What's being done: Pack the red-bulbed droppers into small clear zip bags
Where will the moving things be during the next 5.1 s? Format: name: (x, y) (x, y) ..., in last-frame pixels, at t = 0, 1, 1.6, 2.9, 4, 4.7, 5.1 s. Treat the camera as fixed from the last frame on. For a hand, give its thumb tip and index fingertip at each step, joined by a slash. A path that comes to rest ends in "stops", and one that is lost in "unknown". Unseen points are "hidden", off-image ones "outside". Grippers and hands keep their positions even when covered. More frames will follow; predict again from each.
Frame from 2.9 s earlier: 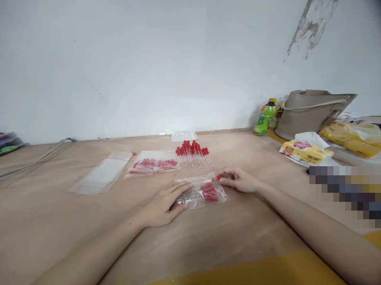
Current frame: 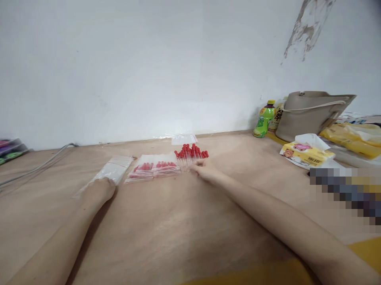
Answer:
clear zip bag: (107, 175) (190, 196) (189, 195) (190, 194) (189, 196) (195, 193) (194, 194)
red-bulbed dropper: hidden (218, 155) (220, 174) (196, 193) (190, 201) (196, 203) (196, 203)
left hand: (116, 175)/(113, 185) (189, 213)/(192, 192) (185, 206)/(189, 190) (187, 205)/(191, 190) (185, 205)/(189, 186) (179, 209)/(187, 198) (179, 207)/(187, 199)
right hand: (190, 165)/(193, 169) (217, 152)/(217, 157) (216, 171)/(224, 159) (207, 191)/(204, 185) (206, 199)/(202, 179) (216, 177)/(214, 166) (207, 160)/(208, 155)

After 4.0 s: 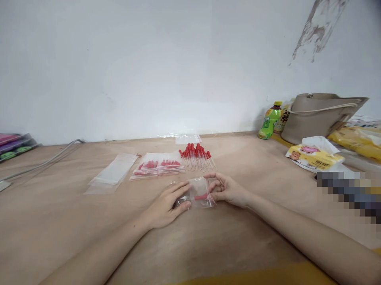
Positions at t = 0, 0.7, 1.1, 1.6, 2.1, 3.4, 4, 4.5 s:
red-bulbed dropper: hidden (211, 160) (211, 160) (229, 172) (216, 185) (199, 196) stops
red-bulbed dropper: hidden hidden hidden hidden hidden hidden (209, 161) (218, 160)
left hand: (189, 204)/(193, 185) (182, 207)/(191, 197) (183, 205)/(190, 198) (183, 207)/(190, 194) (183, 206)/(190, 190) (183, 206)/(190, 189) (184, 206)/(192, 194) unknown
right hand: (210, 199)/(206, 178) (221, 177)/(218, 166) (210, 160)/(212, 155) (228, 168)/(234, 155) (224, 179)/(225, 175) (211, 193)/(214, 194) (210, 160)/(213, 159) (214, 160)/(218, 154)

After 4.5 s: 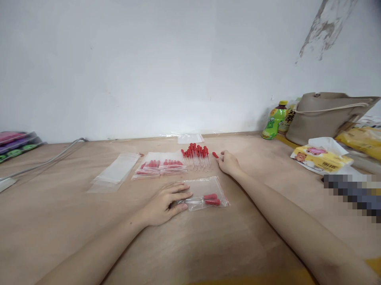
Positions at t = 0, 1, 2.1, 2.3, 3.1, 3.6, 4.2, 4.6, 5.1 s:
red-bulbed dropper: (221, 160) (216, 183) (201, 194) stops
red-bulbed dropper: hidden hidden hidden hidden (211, 158) (218, 163) (231, 172) (216, 182) (207, 188)
right hand: (217, 160)/(220, 154) (224, 180)/(223, 179) (214, 161)/(215, 161) (206, 154)/(209, 159) (209, 156)/(215, 152) unknown

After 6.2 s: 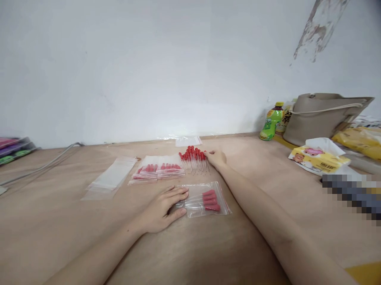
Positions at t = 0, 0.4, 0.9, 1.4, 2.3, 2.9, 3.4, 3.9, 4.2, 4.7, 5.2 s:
clear zip bag: (202, 199) (203, 199) (202, 199) (202, 199) (201, 197) (202, 198) (208, 195) (172, 162) (156, 165) stops
clear zip bag: (111, 177) (111, 177) (111, 177) (111, 177) (111, 177) (111, 177) (111, 177) (114, 173) (114, 174) (110, 168) (198, 228)
red-bulbed dropper: (207, 158) (218, 154) (233, 173) (224, 180) (204, 190) (198, 192) (201, 188) hidden hidden hidden hidden
left hand: (185, 211)/(192, 194) (186, 211)/(192, 194) (186, 211)/(192, 194) (186, 211)/(192, 191) (187, 211)/(193, 190) (186, 211)/(192, 191) (185, 208)/(191, 187) (125, 173)/(119, 168) (124, 177)/(117, 183) (117, 168)/(119, 172) (177, 205)/(195, 204)
right hand: (205, 153)/(207, 157) (219, 147)/(218, 151) (237, 167)/(241, 165) (232, 173)/(233, 172) (215, 185)/(215, 186) (218, 179)/(216, 179) (219, 183)/(212, 184) (182, 160)/(185, 158) (156, 159)/(162, 163) (213, 171)/(214, 175) (214, 169)/(215, 167)

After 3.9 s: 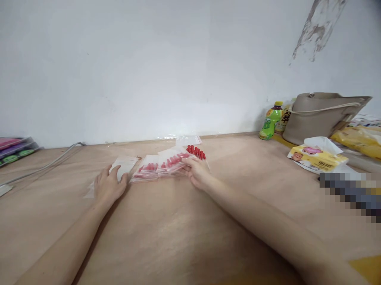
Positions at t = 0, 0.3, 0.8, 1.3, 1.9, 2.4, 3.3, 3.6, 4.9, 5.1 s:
clear zip bag: (171, 161) (156, 164) stops
clear zip bag: (115, 172) (115, 174) (111, 168) (197, 224) (191, 217) (193, 208) (194, 208) (194, 206) (197, 205) (197, 204)
red-bulbed dropper: hidden hidden (207, 162) (210, 160) (213, 161) (218, 159) (221, 180) (216, 189) (202, 212) (199, 210)
left hand: (125, 172)/(120, 167) (125, 176)/(118, 182) (118, 167)/(120, 171) (177, 202)/(195, 201) (180, 209)/(199, 212) (195, 225)/(203, 205) (195, 226)/(204, 209) (196, 225)/(201, 196) (194, 223)/(201, 204) (194, 222)/(201, 202)
right hand: (182, 159)/(184, 157) (156, 158)/(162, 162) (212, 169)/(213, 174) (213, 168)/(214, 166) (217, 162)/(217, 160) (220, 162)/(221, 153) (218, 179)/(224, 166) (221, 181)/(222, 179) (215, 200)/(214, 209) (217, 191)/(217, 198)

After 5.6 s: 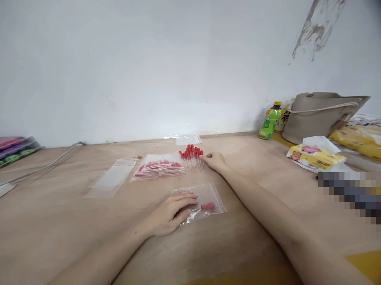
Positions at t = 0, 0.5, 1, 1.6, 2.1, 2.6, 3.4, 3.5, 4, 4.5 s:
red-bulbed dropper: (202, 159) (219, 156) (229, 176) (210, 194) (199, 201) stops
red-bulbed dropper: hidden hidden hidden hidden hidden hidden (216, 156) (220, 161) (228, 174) (227, 177)
left hand: (191, 211)/(202, 203) (191, 213)/(202, 203) (192, 209)/(199, 193) (192, 213)/(197, 189) (192, 212)/(199, 189) (192, 212)/(199, 199) (193, 216)/(200, 199) (193, 217)/(200, 198) (192, 217)/(199, 194) (192, 217)/(199, 194)
right hand: (202, 157)/(206, 161) (219, 148)/(219, 154) (228, 171)/(235, 163) (223, 193)/(217, 192) (217, 197)/(217, 199) (208, 161)/(209, 162) (213, 157)/(219, 147) (217, 162)/(227, 150) (225, 173)/(234, 161) (227, 172)/(233, 164)

